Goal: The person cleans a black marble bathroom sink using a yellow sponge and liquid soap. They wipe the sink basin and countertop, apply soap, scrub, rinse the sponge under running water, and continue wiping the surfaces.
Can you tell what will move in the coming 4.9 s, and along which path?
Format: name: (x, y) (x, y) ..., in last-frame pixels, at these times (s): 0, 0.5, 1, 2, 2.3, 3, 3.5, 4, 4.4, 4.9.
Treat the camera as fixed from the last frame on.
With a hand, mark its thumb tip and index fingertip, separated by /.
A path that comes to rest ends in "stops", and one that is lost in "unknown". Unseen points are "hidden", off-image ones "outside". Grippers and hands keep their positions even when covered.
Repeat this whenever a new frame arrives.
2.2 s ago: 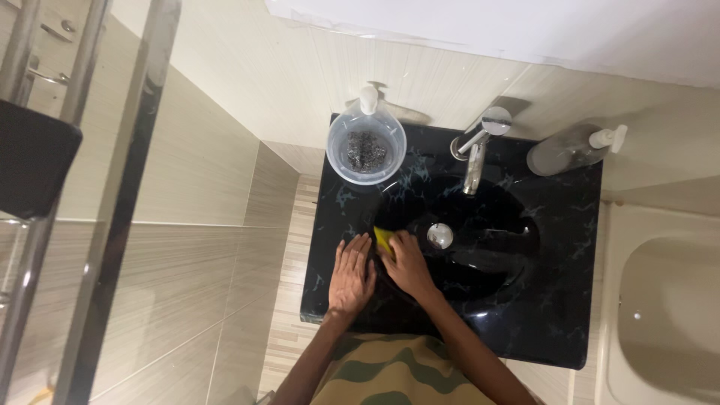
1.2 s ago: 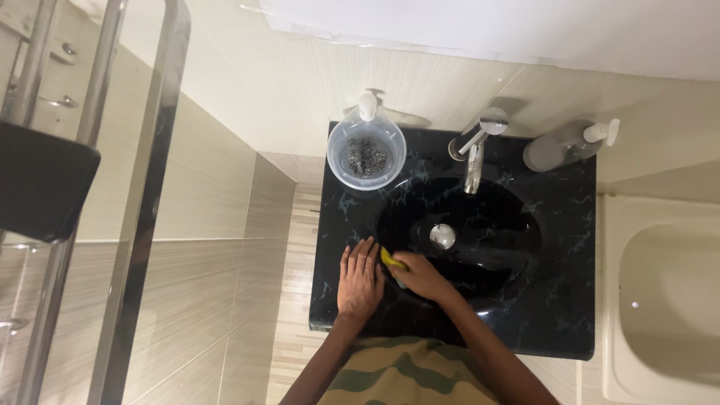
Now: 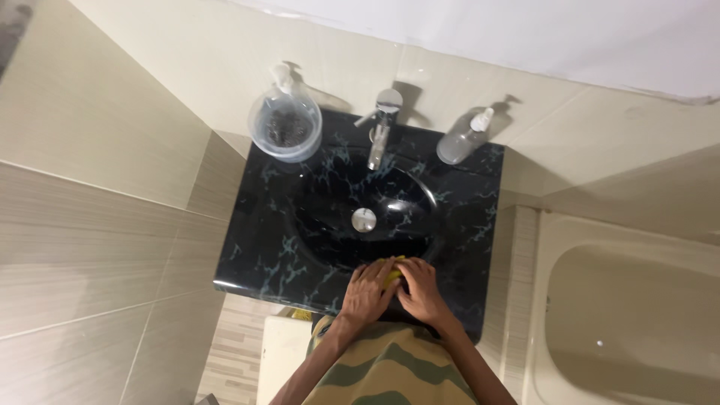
yellow sponge: (394, 271) (358, 269) (411, 182) (433, 160) (436, 250) (425, 239) (384, 270) (385, 269) (385, 269) (386, 275)
clear soap pump bottle: (464, 138) (464, 138) (464, 138) (464, 138) (464, 138) (464, 138) (466, 146) (464, 213) (443, 219) (424, 221)
left hand: (394, 281)/(389, 259) (363, 279)/(356, 263) (424, 191)/(402, 180) (436, 177)/(420, 156) (439, 266)/(425, 246) (429, 246)/(421, 245) (382, 276)/(376, 268) (383, 275)/(376, 270) stops
right hand: (400, 286)/(395, 264) (457, 275)/(461, 250) (459, 273)/(459, 255) (464, 275)/(464, 258) (462, 273)/(461, 256) (474, 224)/(492, 198) (477, 141)/(492, 119) (474, 210)/(494, 189) (436, 231)/(452, 209) (416, 225)/(425, 206)

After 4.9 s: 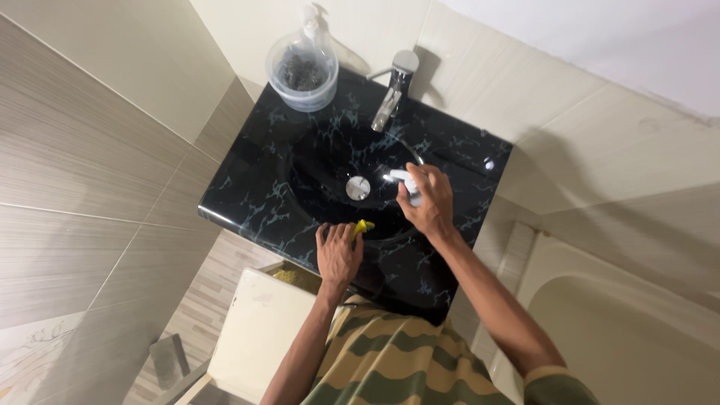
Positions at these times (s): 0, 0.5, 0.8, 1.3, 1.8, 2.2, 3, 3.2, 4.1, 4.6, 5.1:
yellow sponge: (361, 228) (417, 258) (417, 259) (426, 261) stops
clear soap pump bottle: (412, 188) (445, 214) (451, 223) (391, 230) (391, 241) (385, 241) (392, 251) (386, 246) (376, 220) (360, 215) (354, 204)
left hand: (359, 231)/(353, 225) (419, 272)/(411, 253) (437, 264)/(412, 222) (390, 212)/(388, 211) (393, 223)/(378, 214) (395, 230)/(389, 225) (404, 248)/(390, 231) (400, 243)/(386, 228) (363, 212)/(359, 208) (339, 191)/(340, 195) (338, 176)/(332, 184)
right hand: (400, 182)/(412, 160) (449, 194)/(462, 185) (458, 202)/(472, 194) (405, 229)/(389, 212) (396, 228)/(376, 231) (394, 235)/(377, 237) (399, 250)/(389, 246) (396, 250)/(385, 241) (346, 190)/(359, 167) (335, 172)/(344, 155) (350, 138)/(335, 158)

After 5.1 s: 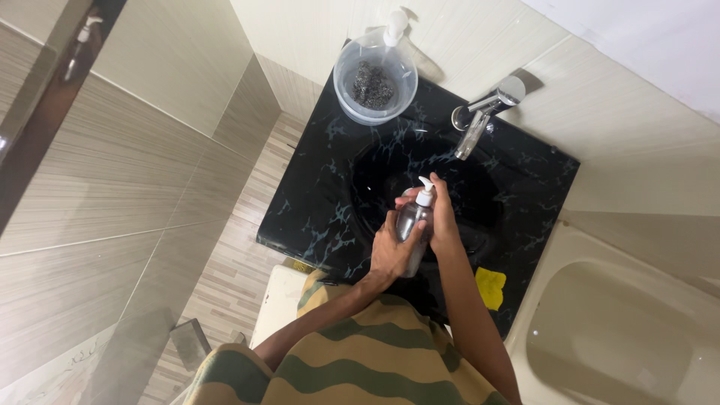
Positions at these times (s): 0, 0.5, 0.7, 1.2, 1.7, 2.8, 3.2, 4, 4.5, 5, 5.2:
clear soap pump bottle: (413, 228) (408, 223) (418, 225) (447, 233) (461, 275) (419, 283) (411, 267) (403, 234) (407, 222) (441, 226) (498, 232)
left hand: (425, 222)/(404, 219) (422, 213)/(404, 215) (434, 219)/(410, 213) (467, 241)/(445, 223) (484, 275)/(451, 266) (447, 290)/(409, 284) (442, 280)/(402, 271) (434, 245)/(394, 237) (434, 226)/(395, 218) (464, 246)/(425, 214) (473, 255)/(444, 223)
right hand: (435, 176)/(410, 192) (414, 170)/(402, 191) (434, 173)/(416, 191) (477, 197)/(463, 206) (489, 228)/(470, 244) (430, 252)/(425, 270) (424, 238)/(418, 254) (420, 199)/(414, 214) (428, 178)/(420, 193) (454, 209)/(448, 210) (519, 211)/(518, 210)

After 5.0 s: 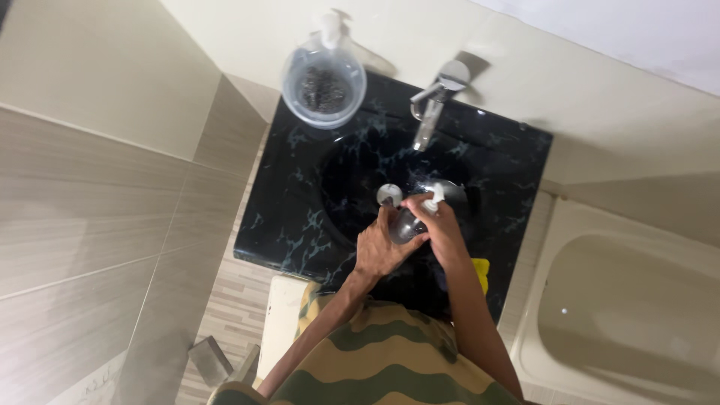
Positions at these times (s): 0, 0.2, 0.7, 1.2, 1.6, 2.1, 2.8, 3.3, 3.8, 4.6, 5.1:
yellow sponge: (479, 275) (479, 275) (479, 275) (480, 277) (468, 252) (411, 173) (347, 183) (417, 240) (349, 237) (409, 241) (370, 162)
clear soap pump bottle: (411, 222) (465, 220) (523, 165) (529, 158) stops
left hand: (429, 239)/(392, 212) (443, 247)/(412, 219) (475, 284)/(470, 252) (476, 282)/(466, 263) (386, 249)/(382, 244) (377, 248)/(371, 244) (365, 247)/(350, 239) (365, 252)/(351, 241) (363, 254)/(354, 248) (367, 246)/(358, 238) (333, 223)/(330, 212)
right hand: (411, 204)/(409, 205) (478, 197)/(478, 196) (534, 154)/(553, 142) (560, 171)/(610, 156) (432, 276)/(431, 245) (411, 189)/(379, 179) (344, 200)/(349, 166) (434, 255)/(434, 248) (365, 250)/(353, 226) (407, 252)/(411, 233) (352, 168)/(382, 158)

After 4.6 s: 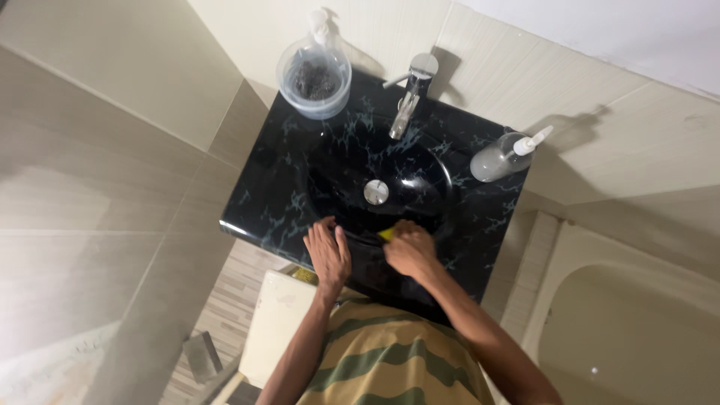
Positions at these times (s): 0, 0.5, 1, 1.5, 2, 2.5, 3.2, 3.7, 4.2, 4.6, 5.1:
yellow sponge: (389, 234) (362, 159) (327, 184) (378, 158) (365, 237) (413, 223) (445, 183) (353, 160) (345, 192) (443, 209) (436, 224)
left hand: (338, 226)/(333, 220) (314, 205)/(313, 196) (306, 191)/(312, 189) (307, 189)/(310, 187) (356, 228)/(356, 213) (423, 242)/(401, 219) (471, 197)/(432, 185) (357, 175)/(348, 148) (342, 209)/(344, 195) (446, 225)/(435, 203) (448, 234)/(423, 215)
right hand: (386, 245)/(393, 228) (345, 163)/(375, 157) (317, 191)/(337, 185) (375, 179)/(381, 153) (375, 245)/(373, 235) (448, 260)/(455, 239) (452, 265)/(458, 244) (456, 262)/(460, 241) (451, 260)/(456, 242) (456, 262)/(461, 243) (458, 267)/(461, 247)

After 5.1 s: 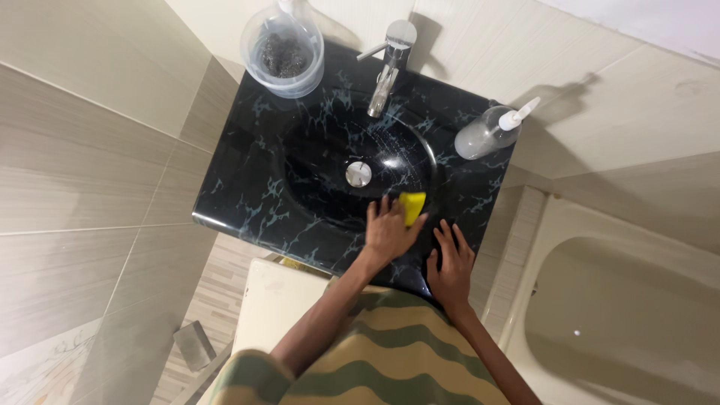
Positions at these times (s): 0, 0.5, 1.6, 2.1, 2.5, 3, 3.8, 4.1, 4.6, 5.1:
yellow sponge: (411, 207) (350, 205) (339, 203) (335, 124) (412, 166) (395, 172) (367, 115) (387, 129) (377, 129) (368, 130)
left hand: (423, 217)/(398, 198) (352, 216)/(342, 206) (335, 211)/(331, 203) (337, 129)/(319, 119) (412, 172)/(403, 148) (421, 139)/(390, 136) (355, 209)/(347, 196) (348, 211)/(340, 200) stops
right hand: (433, 251)/(436, 231) (431, 252)/(433, 231) (374, 44)/(381, 29) (415, 227)/(421, 207) (419, 224)/(424, 204) (416, 227)/(422, 212) (377, 137)/(346, 119) (396, 148)/(371, 128) (380, 213)/(380, 192) (372, 149)/(353, 125)

